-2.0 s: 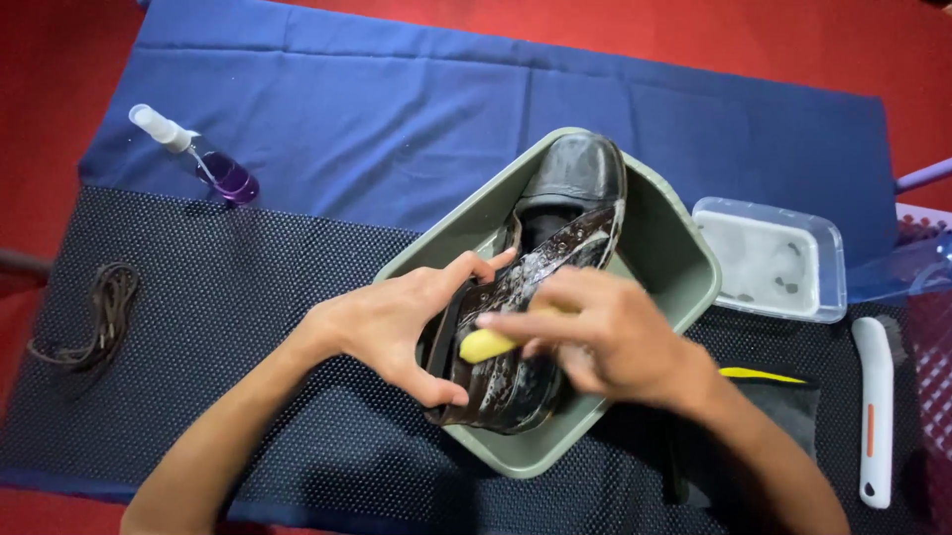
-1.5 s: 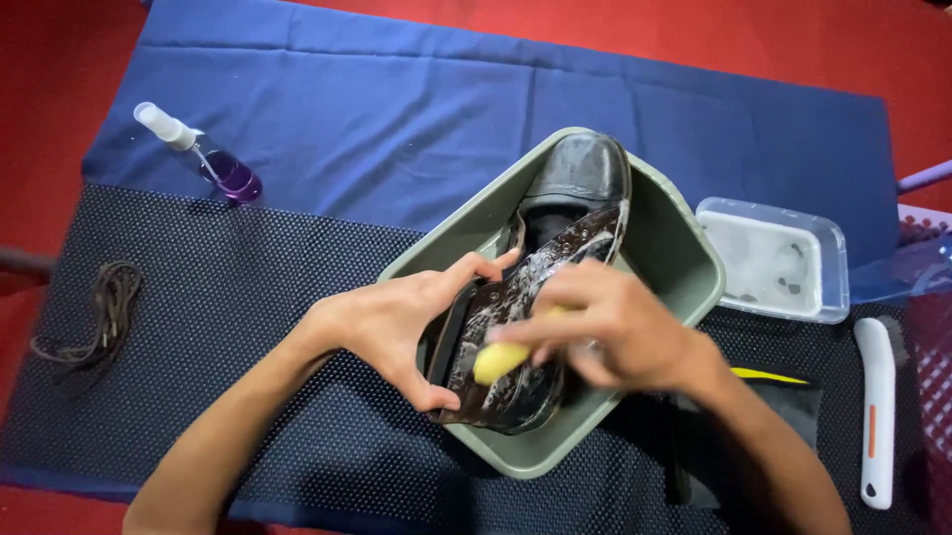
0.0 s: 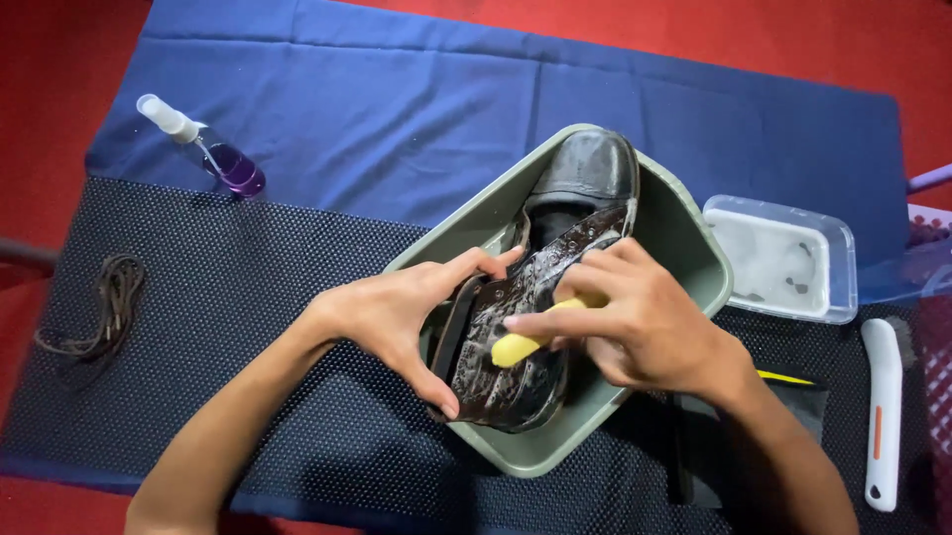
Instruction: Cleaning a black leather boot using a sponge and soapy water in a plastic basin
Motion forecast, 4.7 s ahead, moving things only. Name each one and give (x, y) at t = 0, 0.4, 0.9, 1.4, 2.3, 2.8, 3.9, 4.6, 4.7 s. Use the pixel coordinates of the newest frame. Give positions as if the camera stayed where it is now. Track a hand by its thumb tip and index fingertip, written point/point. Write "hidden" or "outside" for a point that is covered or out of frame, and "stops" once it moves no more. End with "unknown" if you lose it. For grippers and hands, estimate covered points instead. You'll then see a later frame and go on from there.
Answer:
yellow scrub brush: (538, 331) (523, 392) (544, 383) (562, 357) (580, 361) (591, 369) (597, 344) (637, 274) (644, 271)
right hand: (590, 317)/(513, 325) (530, 404)/(478, 400) (542, 385)/(497, 393) (576, 363)/(514, 369) (594, 371)/(537, 383) (608, 353)/(560, 369) (609, 327)/(568, 345) (663, 273)/(626, 265) (659, 276)/(624, 261)

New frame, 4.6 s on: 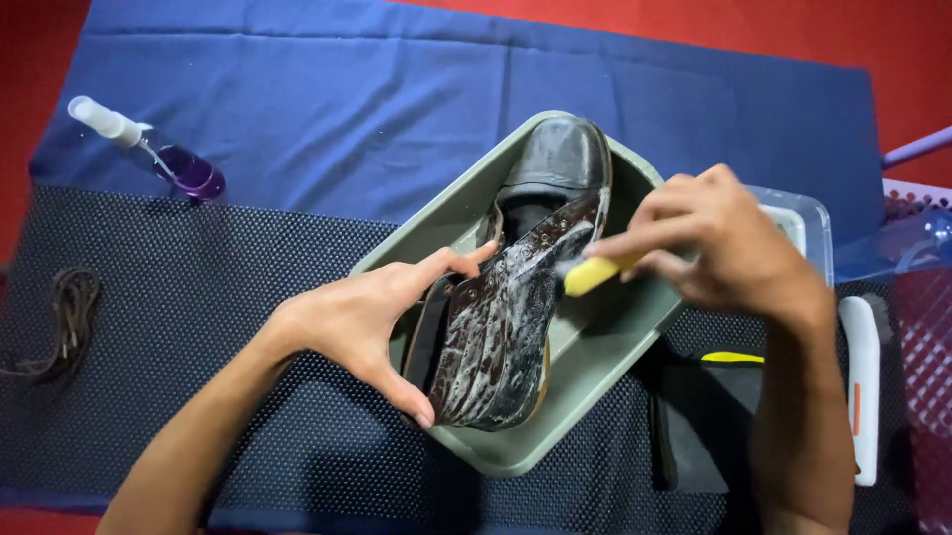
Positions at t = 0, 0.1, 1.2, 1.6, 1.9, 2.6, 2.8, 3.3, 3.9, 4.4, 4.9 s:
yellow scrub brush: (610, 265) (617, 261) (608, 229) (596, 221) (565, 253) (537, 290) (518, 304) (496, 308) (505, 368) (494, 401) (501, 395)
right hand: (637, 262)/(597, 256) (632, 265)/(595, 253) (619, 238)/(583, 211) (639, 229)/(589, 204) (590, 258)/(558, 225) (588, 277)/(515, 273) (556, 284)/(497, 289) (548, 294)/(481, 290) (522, 377)/(468, 377) (496, 399)/(449, 413) (498, 410)/(453, 404)

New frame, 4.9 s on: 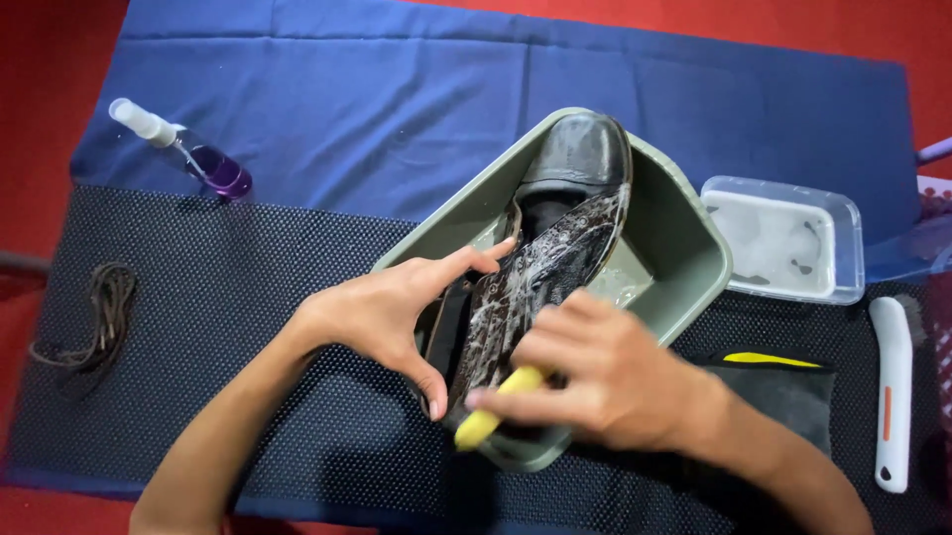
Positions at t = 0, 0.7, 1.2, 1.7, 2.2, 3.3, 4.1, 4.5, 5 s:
yellow scrub brush: (518, 388) (551, 373) (566, 374) (585, 354) (622, 287) (672, 191) (704, 203) (814, 265) (823, 268)
left hand: (434, 422)/(498, 271) (435, 424)/(505, 248) (435, 422)/(505, 239) stops
right hand: (515, 402)/(470, 395) (579, 374)/(511, 381) (578, 367)/(531, 372) (606, 334)/(559, 352) (644, 287)/(602, 284) (679, 201)/(649, 174) (708, 220)/(690, 174) (814, 269)/(831, 252) (816, 274)/(832, 258)

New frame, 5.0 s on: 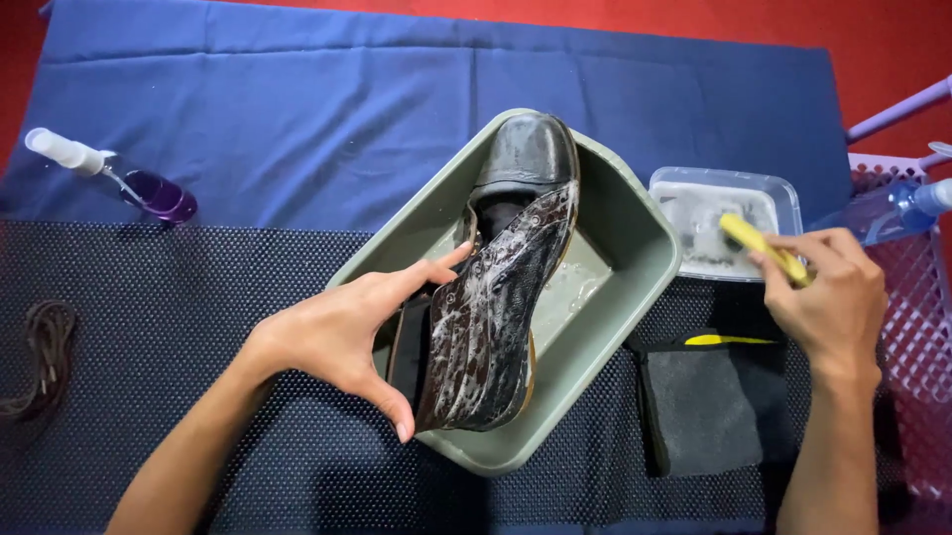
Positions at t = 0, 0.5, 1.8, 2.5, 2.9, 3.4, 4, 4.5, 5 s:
yellow scrub brush: (765, 250) (776, 257) (829, 301) (771, 347) stops
grey and yellow cloth: (714, 406) (714, 406) (714, 406) (723, 402) (719, 398) (731, 373) (597, 230) (604, 293) (556, 237)
left hand: (402, 441)/(460, 246) (402, 439)/(460, 245) (402, 443)/(458, 276) (405, 443)/(457, 277) (402, 444)/(455, 279) (396, 442)/(452, 245) (397, 442)/(456, 283) stops
right hand: (760, 255)/(773, 239) (771, 260)/(783, 240) (835, 306)/(838, 309) (733, 382)/(782, 381) (727, 407)/(748, 397) (866, 352)/(841, 350) (558, 226)/(583, 216) (543, 335)/(555, 313) (582, 257)/(579, 239)

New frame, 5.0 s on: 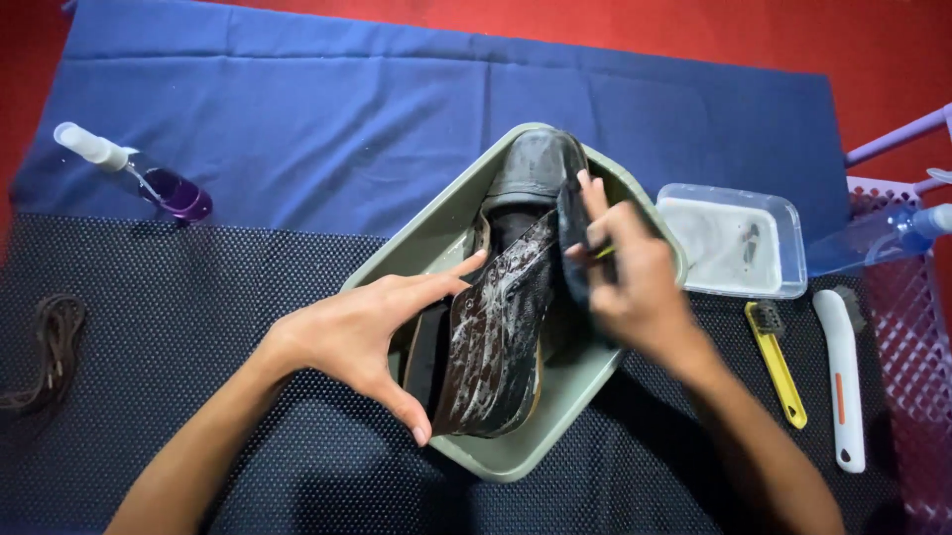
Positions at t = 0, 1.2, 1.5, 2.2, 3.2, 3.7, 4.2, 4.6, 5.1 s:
grey and yellow cloth: (588, 245) (551, 257) (536, 296) (538, 297) (487, 387) (530, 320) (544, 298) (539, 327) (518, 398)
right hand: (594, 267)/(593, 249) (528, 305)/(539, 303) (527, 339)/(551, 353) (526, 319)/(541, 324) (510, 451)/(479, 393) (568, 344)/(588, 303) (572, 299)/(592, 268) (600, 337)/(586, 286) (542, 521)/(493, 442)

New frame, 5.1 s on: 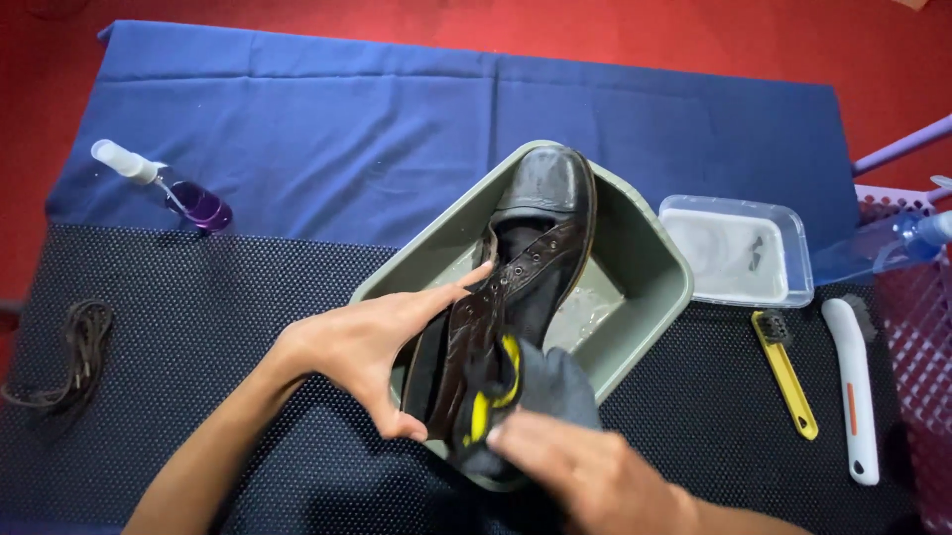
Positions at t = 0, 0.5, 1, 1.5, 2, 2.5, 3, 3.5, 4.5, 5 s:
yellow scrub brush: (784, 373) (784, 373) (784, 373) (784, 373) (784, 373) (784, 373) (784, 373) (784, 373) (784, 373) (769, 335)
grey and yellow cloth: (524, 401) (593, 274) (567, 384) (600, 290) (542, 390) (517, 407) (512, 424) (588, 408) (694, 386) (694, 386)
left hand: (413, 441)/(485, 278) (414, 439)/(483, 275) (413, 442)/(484, 281) (413, 440)/(485, 278) (413, 439)/(482, 282) (414, 442)/(483, 274) (415, 442)/(483, 274) (412, 437)/(482, 279) (419, 445)/(483, 286) (475, 340)/(473, 349)
right hand: (543, 517)/(498, 441) (629, 308)/(595, 241) (564, 447)/(508, 408) (662, 340)/(598, 250) (584, 506)/(499, 447) (490, 485)/(461, 468) (505, 510)/(466, 469) unknown

